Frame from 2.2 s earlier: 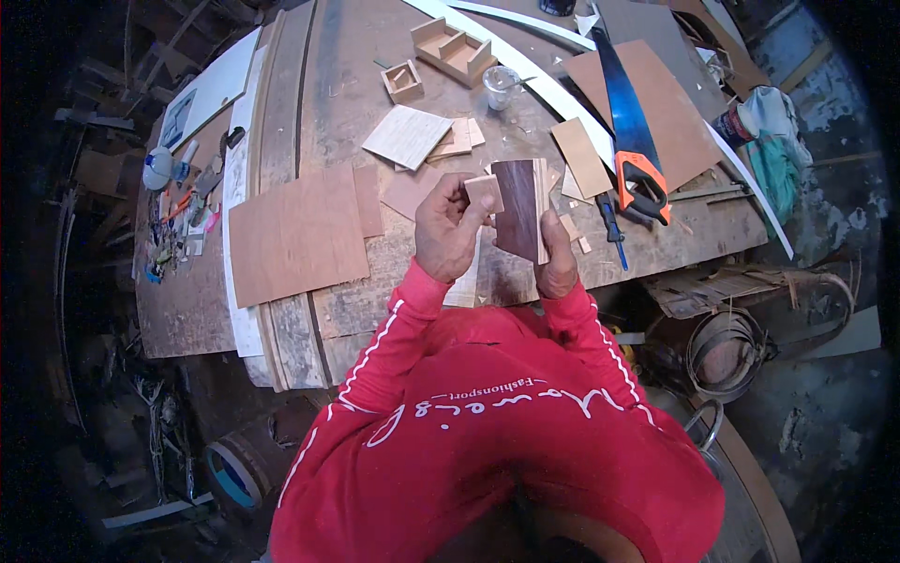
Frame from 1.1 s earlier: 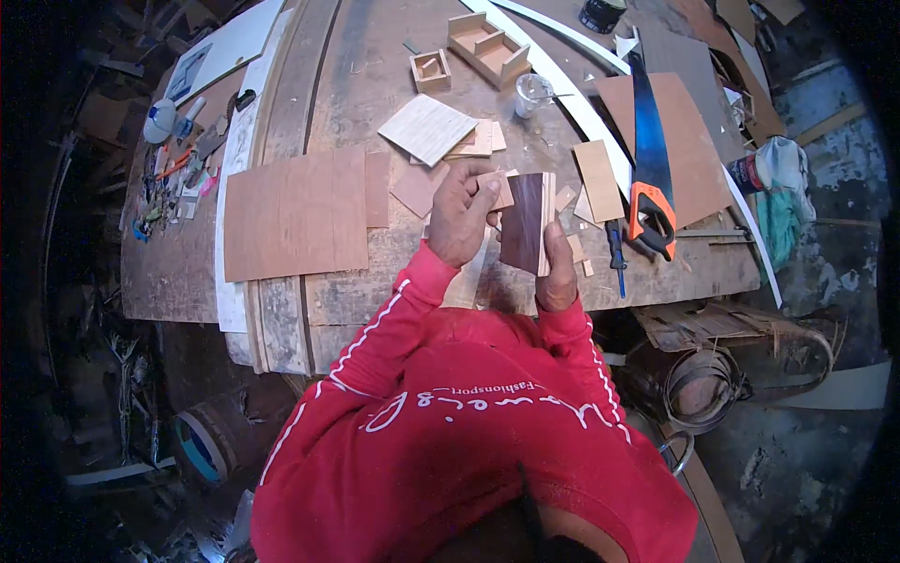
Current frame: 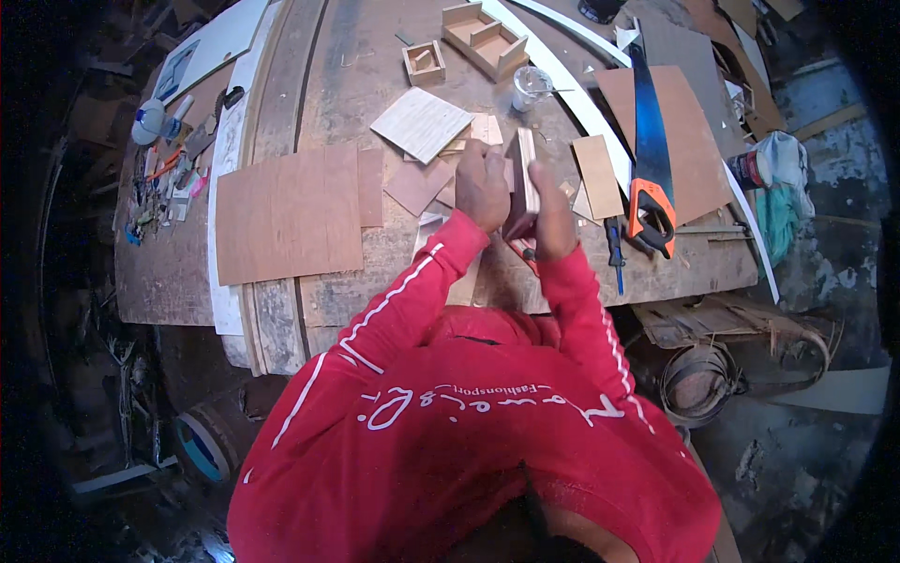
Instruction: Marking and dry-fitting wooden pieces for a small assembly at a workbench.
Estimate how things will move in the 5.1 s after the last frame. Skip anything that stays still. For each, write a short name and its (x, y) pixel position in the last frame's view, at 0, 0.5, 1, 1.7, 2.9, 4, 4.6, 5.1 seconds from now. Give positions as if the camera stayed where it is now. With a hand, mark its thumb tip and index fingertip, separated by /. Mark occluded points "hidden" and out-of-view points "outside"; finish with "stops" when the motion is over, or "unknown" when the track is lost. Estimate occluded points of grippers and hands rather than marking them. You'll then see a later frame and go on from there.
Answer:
dark-faced sanding block: (522, 180) (519, 178) (511, 188) (525, 95) (527, 109) (554, 157) hidden hidden
small square plywood piece: (506, 175) (507, 167) (497, 156) (505, 104) hidden (504, 93) (512, 100) (516, 110)
left hand: (491, 146)/(491, 151) (490, 141)/(488, 149) (488, 135)/(487, 144) (486, 73)/(489, 84) (491, 60)/(495, 75) (514, 104)/(466, 63) (521, 114)/(469, 77) (512, 105)/(502, 91)
right hand: (534, 171)/(505, 192) (540, 168)/(512, 178) (532, 164)/(506, 178) (540, 101)/(514, 108) (550, 100)/(528, 93) (545, 173)/(573, 146) (568, 137)/(570, 88) (534, 133)/(523, 125)

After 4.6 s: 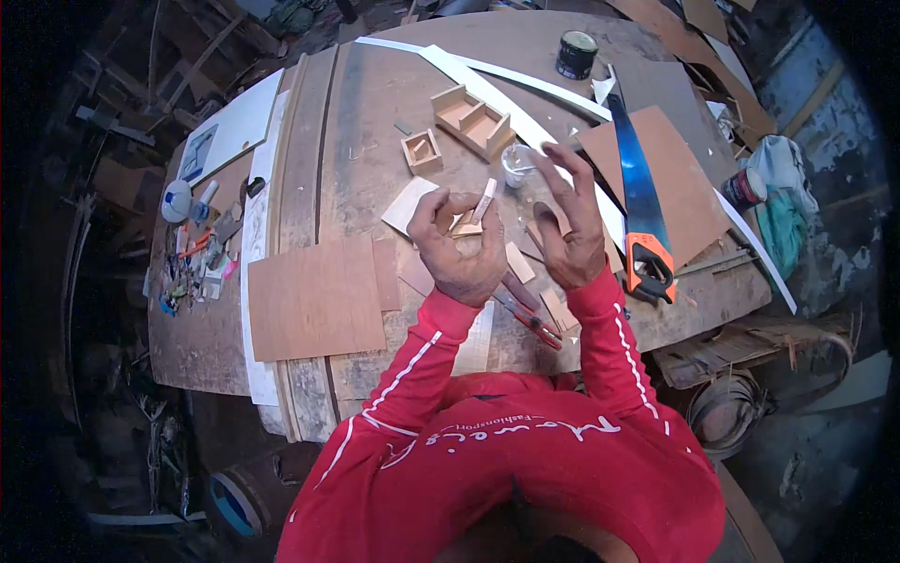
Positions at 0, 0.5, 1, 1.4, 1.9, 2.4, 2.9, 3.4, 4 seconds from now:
small square plywood piece: (484, 201) (492, 205) (494, 200) (495, 204) (495, 212) (505, 214) (537, 239) (489, 238) (477, 222)
left hand: (496, 210)/(442, 190) (486, 204)/(477, 191) (506, 216)/(487, 182) (498, 218)/(496, 191) (499, 225)/(495, 195) (513, 232)/(498, 196) (527, 287)/(523, 261) (421, 234)/(391, 236) (413, 223)/(413, 212)
right hand: (545, 218)/(537, 173) (511, 223)/(502, 216) (507, 226)/(512, 210) (505, 235)/(511, 215) (506, 232)/(514, 217) (512, 234)/(519, 226) (539, 249)/(542, 242) (495, 242)/(497, 235) (485, 223)/(487, 211)

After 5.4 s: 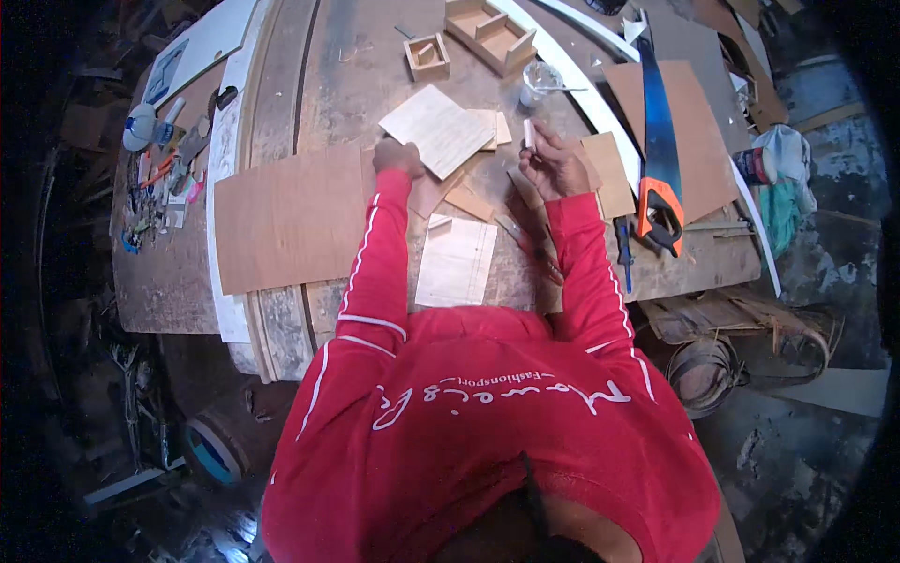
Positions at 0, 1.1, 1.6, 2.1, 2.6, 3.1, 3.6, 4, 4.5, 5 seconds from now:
small square plywood piece: (529, 135) (506, 130) hidden hidden hidden hidden (544, 108) (552, 128) (547, 138) (545, 137)
flat glue spreader stick: (562, 89) (562, 89) (557, 84) (562, 77) (565, 82) (588, 85) (639, 155) (610, 142) (592, 161) (602, 155)
left hand: (408, 147)/(406, 147) (514, 152)/(508, 123) (511, 127)/(512, 116) (509, 121)/(506, 118) (508, 121)/(504, 120) (510, 125)/(514, 109) (548, 125)/(544, 102) (551, 152)/(549, 113) (544, 165)/(549, 127) (539, 162)/(531, 110)
right hand: (538, 142)/(532, 122) (542, 128)/(556, 120) (574, 86)/(573, 88) (559, 86)/(561, 87) (575, 86)/(572, 88) (621, 106)/(612, 103) (631, 196)/(623, 189) (620, 185)/(608, 166) (612, 192)/(607, 169) (617, 194)/(611, 174)

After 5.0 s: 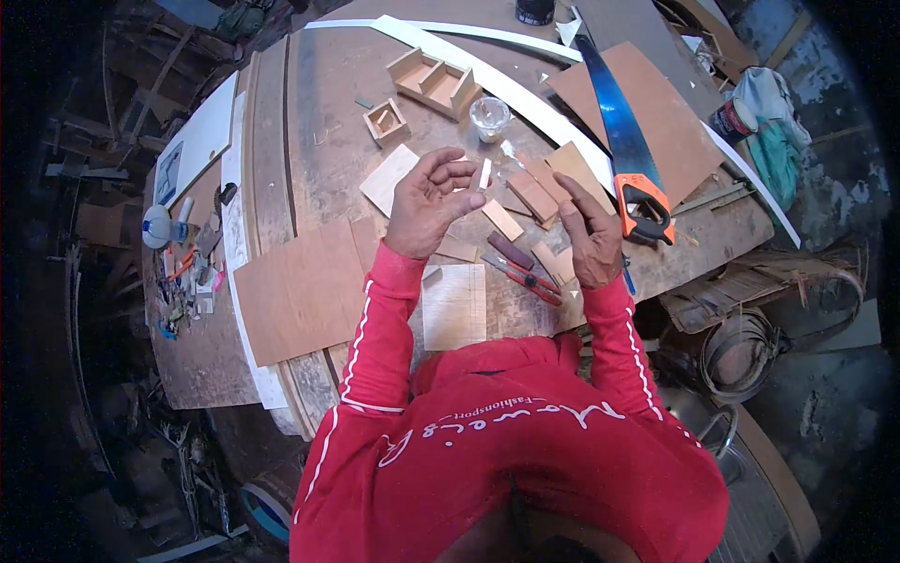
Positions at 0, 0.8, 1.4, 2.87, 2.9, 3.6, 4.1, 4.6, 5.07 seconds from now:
small square plywood piece: (482, 175) (475, 170) (479, 179) (458, 243) (462, 244) (489, 274) (487, 273) (478, 271) (477, 271)
flat glue spreader stick: (533, 175) (523, 192) (515, 179) (500, 112) (500, 112) (500, 112) (500, 112) hidden hidden
left hand: (481, 200)/(465, 154) (472, 196)/(455, 157) (471, 202)/(446, 157) (474, 251)/(443, 207) (475, 252)/(444, 208) (487, 296)/(456, 256) (464, 326)/(466, 304) stops
right hand: (568, 205)/(560, 186) (561, 214)/(549, 198) (556, 205)/(547, 188) (503, 177)/(496, 152) (503, 208)/(496, 183) (503, 285)/(501, 272) (496, 278)/(504, 272) (488, 278)/(493, 268) (482, 279)/(486, 272)

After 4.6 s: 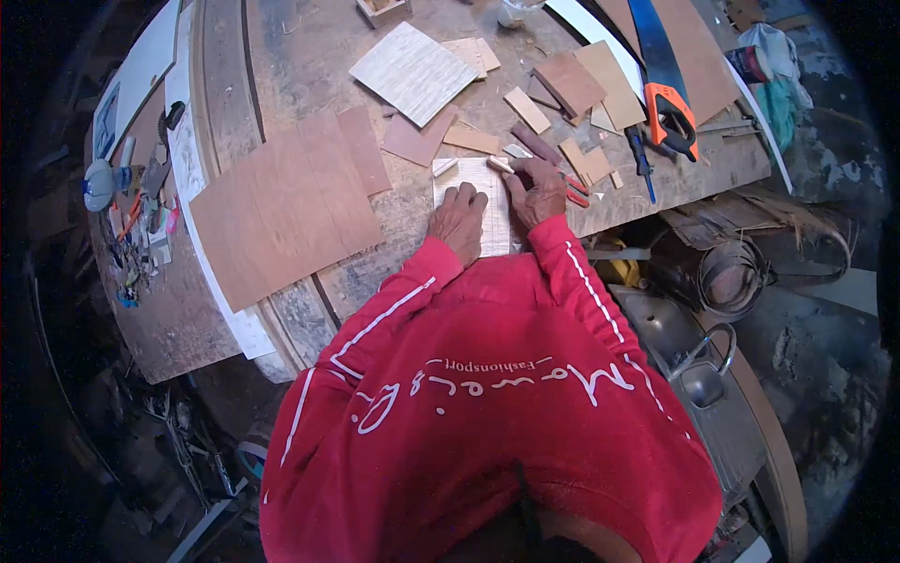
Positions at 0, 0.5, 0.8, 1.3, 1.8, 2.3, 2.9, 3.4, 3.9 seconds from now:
left hand: (476, 231)/(481, 203) (476, 230)/(482, 201) (476, 230)/(482, 201) (477, 230)/(481, 204) (479, 231)/(482, 199) (482, 228)/(477, 178) stops
right hand: (510, 174)/(516, 164) (502, 176)/(507, 167) (500, 178)/(505, 170) (509, 196)/(524, 170) (505, 189)/(517, 169) (505, 185)/(513, 171) (506, 182)/(510, 174) (505, 183)/(510, 175) (520, 191)/(531, 176)

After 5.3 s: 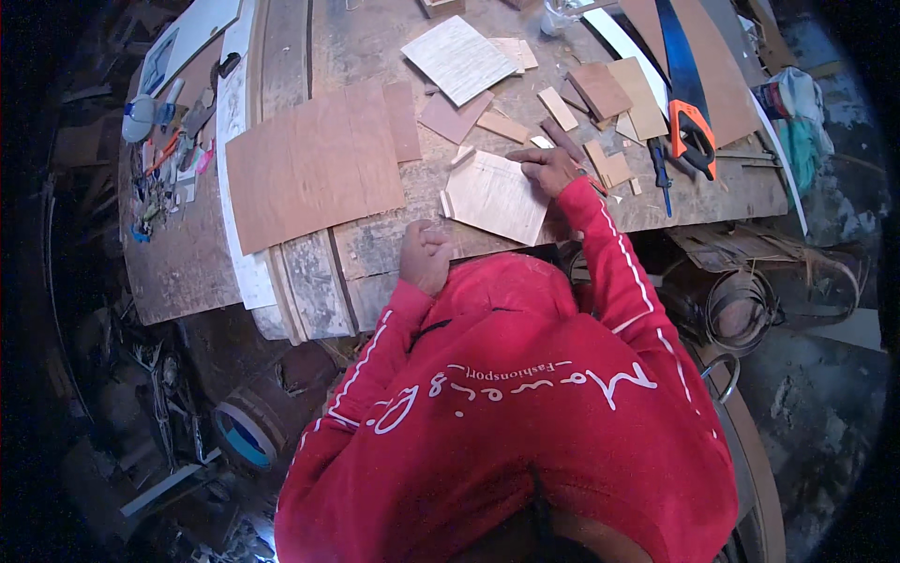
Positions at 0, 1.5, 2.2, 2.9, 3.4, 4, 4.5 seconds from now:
pale square plywood panel: (458, 59) (458, 59) (457, 60) (386, 52) (373, 67) stops
small square plywood piece: hidden hidden hidden (430, 91) (430, 91) (423, 86) (495, 99)
left hand: (446, 248)/(430, 222) (482, 62)/(472, 58) (439, 92)/(413, 57) (358, 72)/(357, 66) (355, 81)/(331, 78) (420, 94)/(407, 76) (486, 103)/(484, 92)
right hand: (528, 169)/(513, 157) (624, 129)/(622, 130) (508, 105)/(512, 101) (511, 96)/(512, 89) (546, 109)/(542, 106) (550, 119)/(544, 118) (511, 112)/(508, 101)

